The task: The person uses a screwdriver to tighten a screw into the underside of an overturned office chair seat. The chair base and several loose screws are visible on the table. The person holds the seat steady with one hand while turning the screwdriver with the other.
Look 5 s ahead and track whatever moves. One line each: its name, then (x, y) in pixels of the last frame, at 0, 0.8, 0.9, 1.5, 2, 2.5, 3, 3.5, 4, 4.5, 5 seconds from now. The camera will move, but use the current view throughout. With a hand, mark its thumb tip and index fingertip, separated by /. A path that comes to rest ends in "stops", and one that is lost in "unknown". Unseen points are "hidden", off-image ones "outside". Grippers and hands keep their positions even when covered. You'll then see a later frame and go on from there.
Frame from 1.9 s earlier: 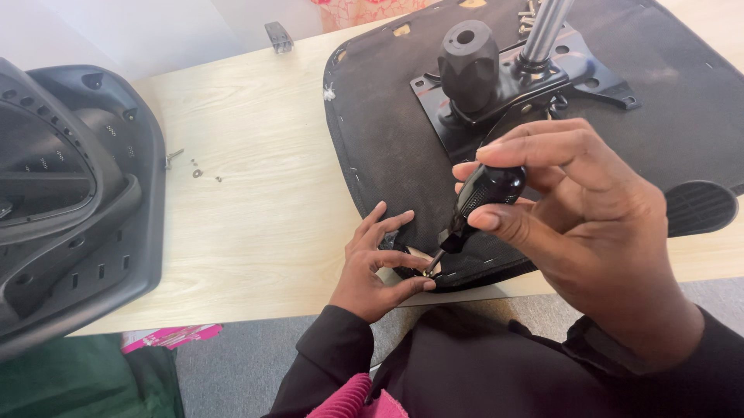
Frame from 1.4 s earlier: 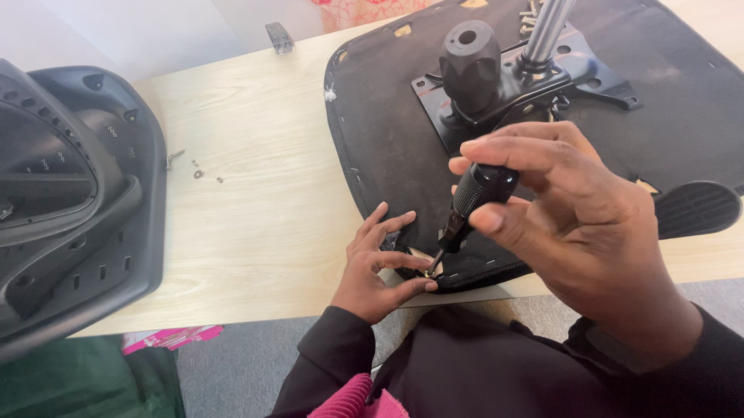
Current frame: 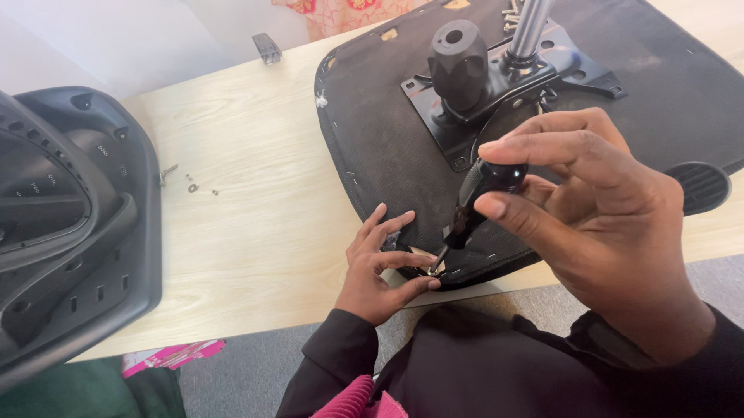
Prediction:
black-handled screwdriver: (477, 203) (477, 204) (478, 204) (465, 203) (466, 199) (467, 198) (468, 203) stops
right hand: (490, 203)/(495, 151) (500, 190)/(504, 155) (506, 178)/(510, 153) (477, 200)/(474, 155) (476, 205)/(487, 139) (491, 193)/(488, 138) (489, 213)/(490, 146) (480, 209)/(474, 155) (489, 201)/(476, 151) (466, 221)/(485, 158) (496, 195)/(483, 154)

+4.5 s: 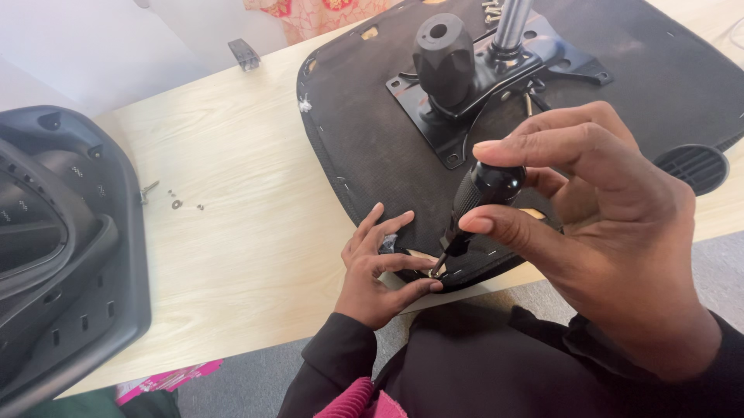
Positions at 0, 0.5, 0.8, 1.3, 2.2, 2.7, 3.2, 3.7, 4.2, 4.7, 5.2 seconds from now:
right hand: (474, 219)/(490, 153) (503, 189)/(487, 148) (508, 185)/(482, 147) (496, 198)/(487, 153) (502, 193)/(485, 148) (487, 203)/(488, 154) (477, 229)/(482, 168) (513, 203)/(494, 155) (506, 200)/(491, 143) (485, 214)/(489, 157) (502, 210)/(483, 158)

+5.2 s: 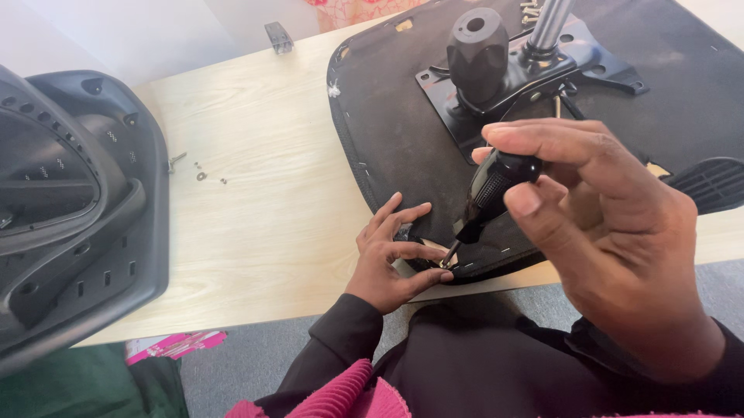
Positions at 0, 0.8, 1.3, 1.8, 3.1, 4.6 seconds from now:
black-handled screwdriver: (488, 196) (501, 197) (504, 199) (504, 195) (496, 186) (494, 179)
right hand: (518, 194)/(505, 141) (525, 191)/(526, 143) (525, 203)/(523, 151) (528, 189)/(524, 150) (544, 169)/(510, 147) (513, 193)/(515, 126)

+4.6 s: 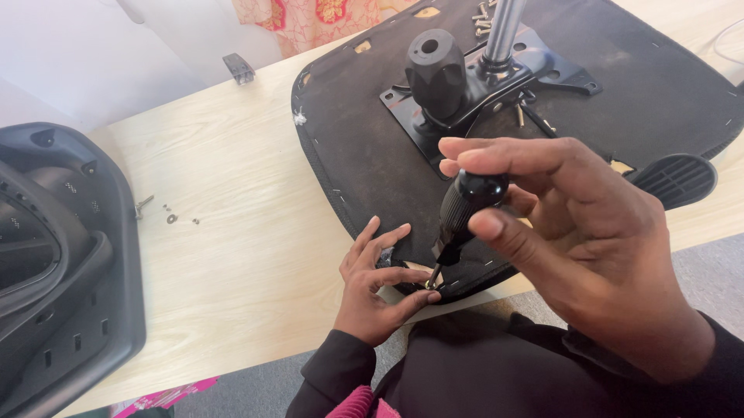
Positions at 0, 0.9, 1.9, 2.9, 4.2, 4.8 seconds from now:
right hand: (483, 228)/(477, 163) (489, 212)/(477, 162) (501, 209)/(483, 147) (471, 231)/(459, 179) (475, 223)/(472, 184) (468, 233)/(472, 171)

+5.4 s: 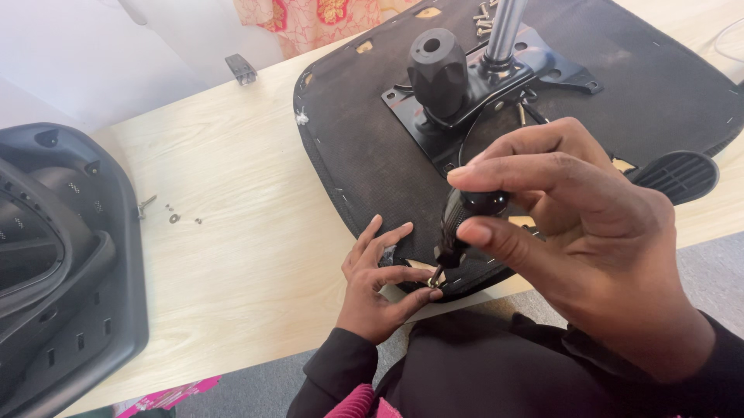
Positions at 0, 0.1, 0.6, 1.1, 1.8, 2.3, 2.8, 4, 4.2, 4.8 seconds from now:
right hand: (467, 230)/(464, 172) (479, 225)/(469, 171) (476, 223)/(468, 163) (471, 233)/(469, 182) (478, 221)/(468, 175) (465, 238)/(467, 164) (491, 222)/(463, 167) (493, 223)/(467, 167) (464, 245)/(461, 180) (468, 240)/(459, 190)

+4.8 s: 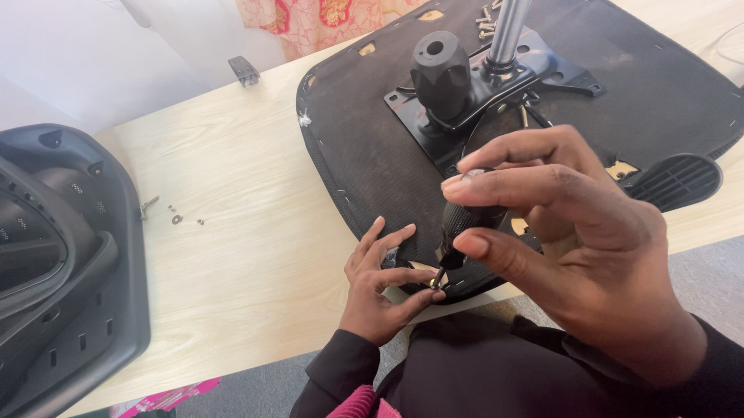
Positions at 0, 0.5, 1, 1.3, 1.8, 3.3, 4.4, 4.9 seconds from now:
right hand: (471, 239)/(462, 189) (489, 226)/(472, 164) (497, 222)/(473, 169) (468, 244)/(468, 179) (497, 215)/(474, 162) (478, 232)/(475, 170) (516, 209)/(472, 180) (510, 212)/(480, 171)

